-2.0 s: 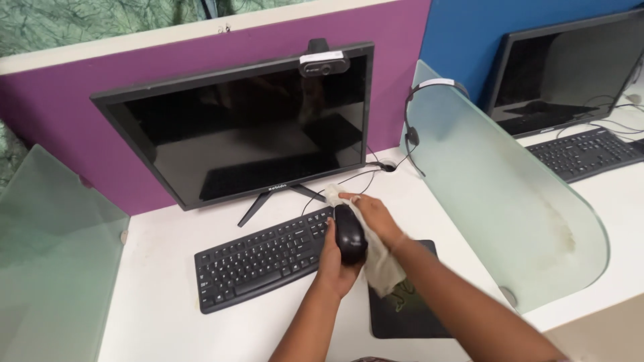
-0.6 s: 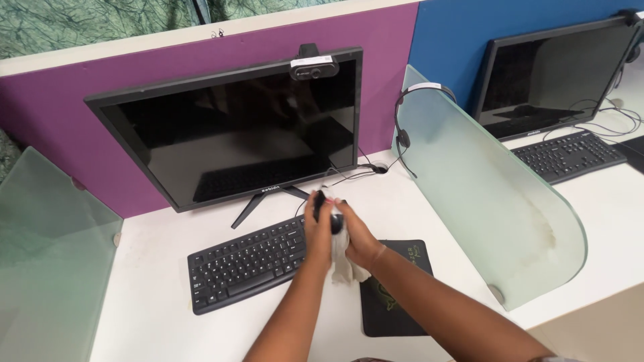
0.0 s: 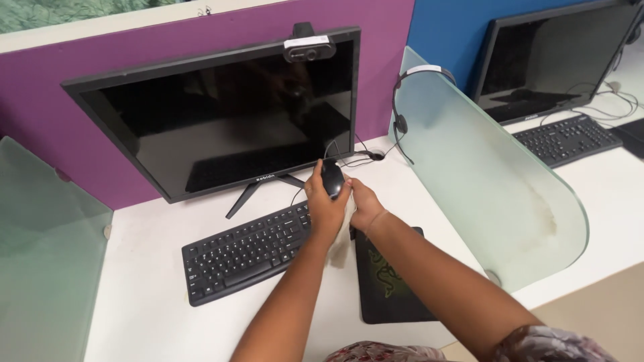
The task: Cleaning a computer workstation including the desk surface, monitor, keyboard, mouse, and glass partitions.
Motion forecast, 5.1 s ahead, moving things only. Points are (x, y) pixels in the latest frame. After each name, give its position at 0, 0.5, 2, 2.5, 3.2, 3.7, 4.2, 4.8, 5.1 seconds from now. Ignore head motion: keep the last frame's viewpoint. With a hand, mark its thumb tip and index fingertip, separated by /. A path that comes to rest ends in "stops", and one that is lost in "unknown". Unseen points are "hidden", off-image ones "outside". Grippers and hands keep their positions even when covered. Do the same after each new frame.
black wired mouse: (332, 180) (355, 251) (317, 197) (321, 202) (321, 206) (318, 219) (346, 201) (346, 200) (331, 198)
off-white cleaning cloth: (342, 239) (419, 248) (501, 132) (410, 163) (393, 182) (435, 245) (428, 193) (421, 268) (421, 268)
black mouse pad with green logo: (392, 277) (392, 277) (429, 80) (392, 165) (378, 175) (394, 235) (387, 172) (361, 217) (358, 219)
left hand: (343, 182)/(311, 163) (374, 256)/(356, 246) (324, 192)/(322, 196) (325, 199)/(322, 204) (337, 209)/(324, 205) (332, 215)/(322, 214) (340, 191)/(357, 198) (344, 196)/(354, 201) (325, 189)/(342, 195)
right hand: (342, 178)/(328, 179) (404, 243)/(420, 222) (438, 150)/(446, 127) (420, 163)/(422, 148) (406, 171)/(393, 162) (413, 228)/(414, 228) (416, 170)/(406, 164) (369, 209)/(349, 178) (373, 205)/(363, 191)

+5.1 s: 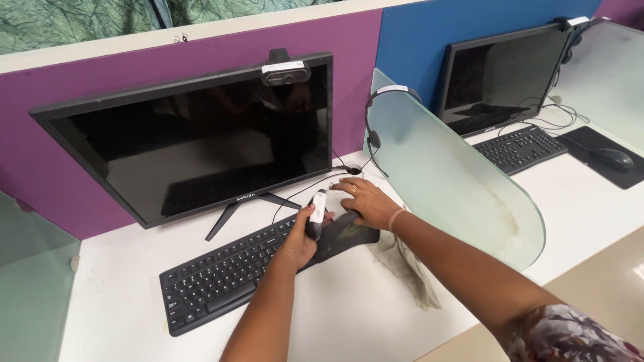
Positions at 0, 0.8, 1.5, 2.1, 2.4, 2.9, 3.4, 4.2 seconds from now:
black wired mouse: (316, 215) (292, 237) (295, 231) (341, 223) (354, 244) (357, 251) (367, 257) (362, 236)
off-white cleaning cloth: (404, 265) (404, 265) (404, 265) (404, 265) (414, 272) (463, 199) (386, 223) (362, 204)
black mouse pad with green logo: (344, 234) (371, 237) (374, 229) (360, 216) (363, 259) (373, 244) stops
left hand: (310, 207)/(327, 212) (286, 217)/(294, 223) (296, 218)/(296, 225) (334, 215)/(347, 215) (354, 236)/(355, 240) (367, 251)/(356, 252) (371, 250)/(367, 260) (367, 226)/(357, 240)
right hand: (358, 220)/(348, 207) (388, 216)/(380, 211) (392, 236)/(379, 234) (374, 228)/(367, 221) (412, 271)/(405, 257) (449, 207)/(443, 192) (392, 261)/(392, 251) (372, 249)/(366, 232)

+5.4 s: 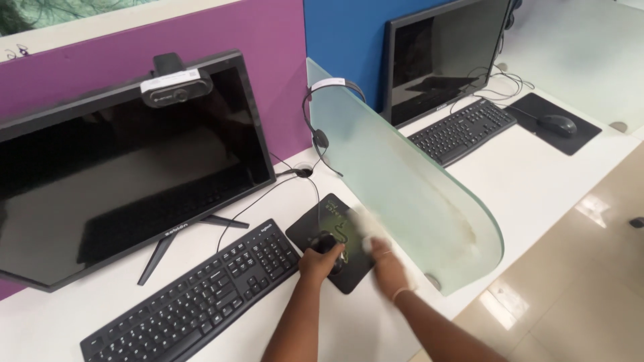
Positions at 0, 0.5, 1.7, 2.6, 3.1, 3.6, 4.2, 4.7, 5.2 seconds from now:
off-white cleaning cloth: (370, 229) (362, 246) (198, 135) (164, 57) (110, 102) (167, 79) (205, 103) (280, 97) (307, 151)
black webcam with white label: (176, 87) (176, 87) (176, 87) (176, 87) (176, 87) (176, 87) (187, 85) (255, 45) (297, 98)
left hand: (342, 245)/(318, 254) (334, 238)/(307, 250) outside outside outside (50, 145)/(17, 119) (172, 110)/(145, 80) (171, 103)/(145, 79) (168, 110)/(147, 81)
right hand: (374, 262)/(363, 244) (369, 286)/(357, 259) (221, 127)/(220, 105) (192, 51)/(183, 37) (102, 109)/(71, 92) (200, 79)/(200, 58) (205, 95)/(205, 74) (280, 56)/(271, 61) (315, 117)/(301, 122)

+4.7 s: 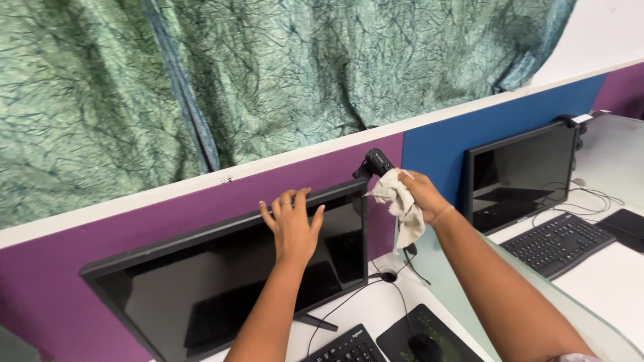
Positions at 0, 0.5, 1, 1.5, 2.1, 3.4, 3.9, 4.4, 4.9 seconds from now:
off-white cleaning cloth: (399, 206) (416, 253) (401, 297) (369, 190) (302, 202) (324, 187) (322, 189) (322, 189) (358, 186)
black webcam with white label: (377, 164) (405, 204) (374, 250) (271, 254) (275, 266) (300, 321) (298, 320) (306, 329) (306, 329)
left hand: (322, 209)/(306, 190) (319, 213)/(309, 192) (364, 267)/(354, 226) (282, 267)/(263, 251) (286, 275)/(270, 262) (304, 322)/(294, 322) (301, 321)/(286, 313) (277, 258)/(272, 249) (131, 251)/(93, 251)
right hand: (398, 173)/(387, 175) (419, 221)/(407, 225) (399, 258)/(385, 251) (372, 174)/(387, 166) (310, 203)/(305, 192) (336, 204)/(318, 185) (335, 206)/(317, 188) (335, 206)/(316, 186) (346, 194)/(345, 171)

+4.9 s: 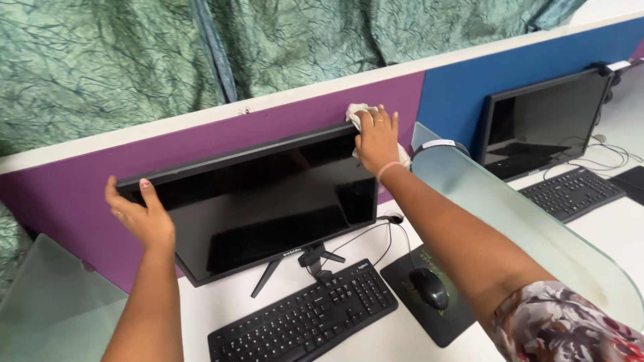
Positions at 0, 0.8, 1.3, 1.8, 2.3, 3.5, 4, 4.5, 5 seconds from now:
off-white cleaning cloth: (368, 129) (250, 172) (271, 162) (362, 124) (372, 125) (370, 202) (352, 188) (355, 170) (387, 164)
left hand: (144, 182)/(108, 180) (121, 192)/(112, 189) (103, 198)/(108, 193) (114, 199)/(103, 199) (275, 160)/(266, 129) (328, 148)/(313, 126) (326, 147)/(313, 125) (313, 150)/(302, 131) (112, 188)/(124, 188)
right hand: (355, 137)/(355, 112) (214, 175)/(205, 151) (253, 168)/(239, 145) (378, 137)/(383, 111) (384, 143)/(390, 122) (385, 182)/(379, 176) (329, 215)/(334, 197) (332, 184)/(334, 172) (353, 173)/(366, 159)

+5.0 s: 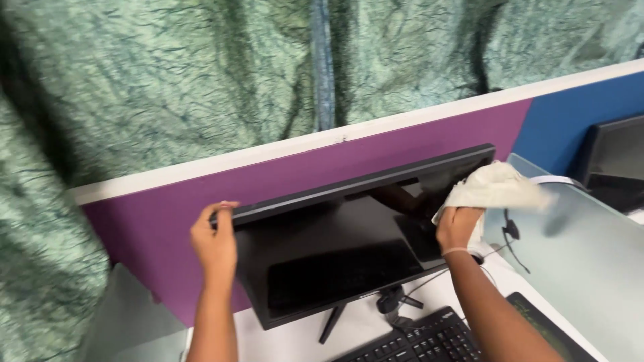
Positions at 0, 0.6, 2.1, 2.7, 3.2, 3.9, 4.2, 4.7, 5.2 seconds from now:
off-white cleaning cloth: (490, 193) (252, 270) (421, 284) (424, 285) (449, 289) outside stops
black webcam with white label: (390, 303) (390, 303) (390, 303) (390, 303) (390, 303) (381, 308) (378, 309) (459, 337) (462, 337)
left hand: (224, 204)/(231, 205) (221, 208)/(233, 219) (206, 215)/(220, 222) (234, 263)/(219, 265) (264, 287)/(228, 289) (385, 321)/(374, 313) (392, 331)/(390, 320) (427, 308)/(434, 311) (456, 315)/(432, 305)
right hand: (445, 200)/(457, 186) (243, 285)/(235, 260) (440, 286)/(433, 274) (440, 286)/(434, 269) (460, 287)/(451, 264) (456, 348)/(450, 339) (432, 332)/(425, 324) (468, 312)/(454, 295) (471, 353)/(464, 329)

